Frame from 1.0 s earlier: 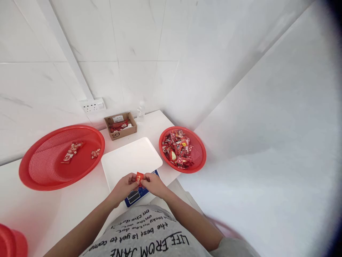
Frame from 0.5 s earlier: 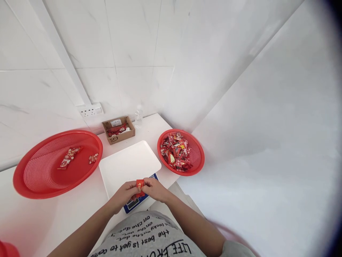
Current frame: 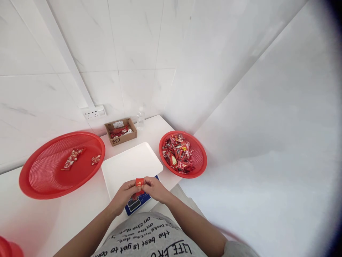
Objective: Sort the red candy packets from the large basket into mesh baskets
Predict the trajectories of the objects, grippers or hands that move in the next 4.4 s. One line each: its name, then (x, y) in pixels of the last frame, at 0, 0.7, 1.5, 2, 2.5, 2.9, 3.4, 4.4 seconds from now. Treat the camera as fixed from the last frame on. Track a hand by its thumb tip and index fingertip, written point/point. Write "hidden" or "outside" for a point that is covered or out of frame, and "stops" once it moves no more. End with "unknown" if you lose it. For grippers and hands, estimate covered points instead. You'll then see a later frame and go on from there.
small orange-red candy packet: (139, 184) (132, 181) (138, 181) (140, 178) (137, 177) (129, 181) (115, 177) (91, 171)
left hand: (142, 187)/(141, 190) (138, 177)/(136, 190) (136, 179)/(140, 177) (140, 177)/(140, 182) (139, 177)/(139, 181) (133, 176)/(132, 185) unknown
right hand: (142, 187)/(141, 189) (137, 180)/(140, 186) (138, 177)/(139, 185) (138, 183)/(141, 188) (138, 183)/(139, 188) (135, 188)/(138, 194) (165, 163)/(164, 164) (171, 159)/(173, 153)

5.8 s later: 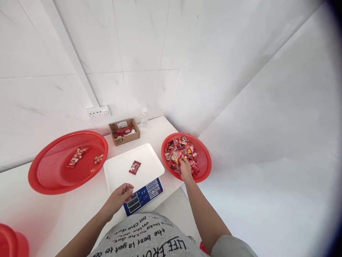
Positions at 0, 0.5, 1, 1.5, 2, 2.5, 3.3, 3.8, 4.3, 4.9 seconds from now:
red snack bag with colorful print: (177, 157) (141, 177) (139, 177) (136, 182) (118, 175) (121, 178) stops
red candy packet with white emblem: hidden hidden hidden hidden hidden hidden hidden (180, 156) (154, 174) (135, 179)
long red candy packet with white label: hidden hidden hidden hidden hidden hidden hidden hidden (159, 161) (144, 172)
left hand: (135, 188)/(135, 189) (140, 178)/(140, 177) (138, 180)/(140, 184) (134, 182)/(135, 189) (123, 182)/(125, 184) (127, 186)/(128, 188) (127, 185)/(126, 186) (126, 185)/(125, 187) (146, 182)/(143, 173) (136, 175)/(137, 176)
right hand: (179, 159)/(176, 155) (148, 176)/(144, 172) (144, 177)/(141, 179) (142, 182)/(145, 189) (177, 171)/(181, 165) (173, 169)/(175, 164) (173, 169)/(175, 165) (177, 160)/(178, 158) (157, 160)/(155, 161) (142, 172)/(141, 172)

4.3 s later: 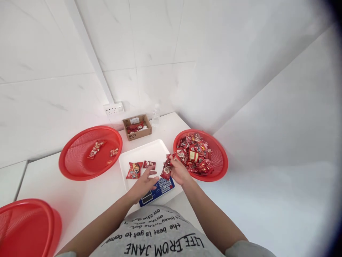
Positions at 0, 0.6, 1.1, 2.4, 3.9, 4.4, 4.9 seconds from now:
red candy packet with white emblem: (167, 169) (147, 173) (131, 179) (145, 182) (145, 173) stops
long red candy packet with white label: (172, 157) (157, 166) (163, 168) (153, 155) (153, 155) (158, 158) (150, 166)
left hand: (159, 176)/(156, 167) (149, 169)/(150, 170) (135, 174)/(135, 177) (145, 188)/(145, 189) (139, 160)/(138, 156) (142, 166)/(143, 157) (147, 166)/(147, 167)
right hand: (170, 156)/(168, 157) (155, 167)/(154, 166) (161, 165)/(162, 170) (149, 177)/(146, 175) (158, 158)/(156, 153) (163, 162)/(160, 157) (157, 165)/(155, 164)

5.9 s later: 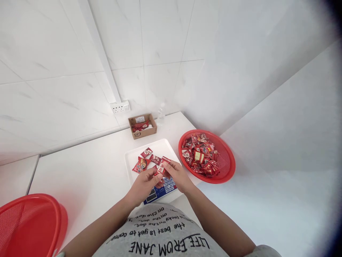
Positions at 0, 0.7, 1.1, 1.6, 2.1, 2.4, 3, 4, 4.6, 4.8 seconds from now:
long red candy packet with white label: (162, 168) (169, 168) (167, 168) (168, 167) (163, 166) (163, 165) (163, 166) (162, 162) stops
red mesh basket: (26, 228) (26, 228) (57, 198) (84, 172) stops
left hand: (163, 174)/(163, 180) (95, 185)/(83, 177) unknown
right hand: (163, 162)/(164, 171) (168, 160)/(170, 170) (167, 159)/(167, 170) (167, 158)/(168, 169) (163, 159)/(162, 168) (164, 158)/(163, 167) (162, 159)/(161, 167) (159, 170)/(155, 168) stops

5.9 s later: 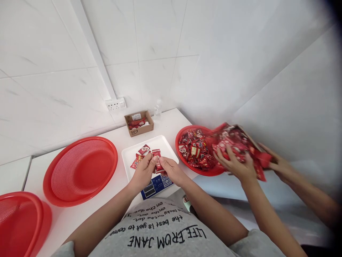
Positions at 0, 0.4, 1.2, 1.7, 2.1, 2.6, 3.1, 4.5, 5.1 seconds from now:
dark red candy packet: (153, 155) (153, 155) (153, 155) (153, 155) (153, 155) (153, 155) (153, 155) (153, 155) (150, 162)
red snack bag with colorful print: (137, 161) (137, 161) (139, 161) (133, 165) (135, 164) (137, 164) hidden (85, 172) (85, 172)
red candy packet with white emblem: hidden (151, 168) (149, 168) (155, 163) (159, 158) (158, 160) (159, 162) (142, 169) (143, 165)
long red candy packet with white label: (158, 161) (160, 166) (158, 150) stops
left hand: (157, 156)/(155, 165) (145, 166)/(145, 166) (144, 163)/(140, 152) (137, 161)/(133, 159) (137, 163)/(134, 156) (139, 160)/(136, 158) unknown
right hand: (160, 157)/(155, 167) (156, 161)/(159, 168) (154, 173)/(149, 164) (156, 167)/(156, 162) (157, 162)/(160, 155) (154, 165)/(159, 160) (157, 167)/(160, 162) (146, 170)/(145, 162) (152, 159)/(149, 160)

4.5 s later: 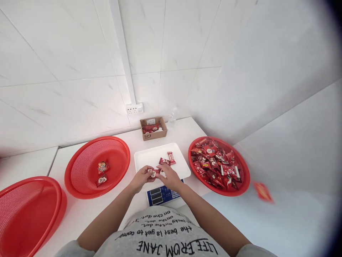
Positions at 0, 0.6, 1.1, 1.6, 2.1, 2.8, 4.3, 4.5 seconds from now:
dark red candy packet: (164, 162) (161, 168) (140, 163) (122, 159) stops
red candy packet with white emblem: (153, 173) (154, 170) (116, 156) stops
long red candy packet with white label: (171, 158) (171, 158) (171, 157) (158, 170) (137, 167) (111, 163) stops
red candy packet with white emblem: hidden hidden hidden hidden hidden (217, 168) (157, 171) (158, 171)
left hand: (156, 169)/(155, 169) (155, 166)/(158, 169) (116, 156)/(119, 154) (161, 168)/(162, 170) unknown
right hand: (157, 175)/(157, 167) (164, 165)/(160, 165) (171, 164)/(169, 159) (161, 175)/(161, 174) (205, 170)/(204, 165) (216, 165)/(215, 162) (169, 172)/(164, 165) (168, 174)/(164, 166)

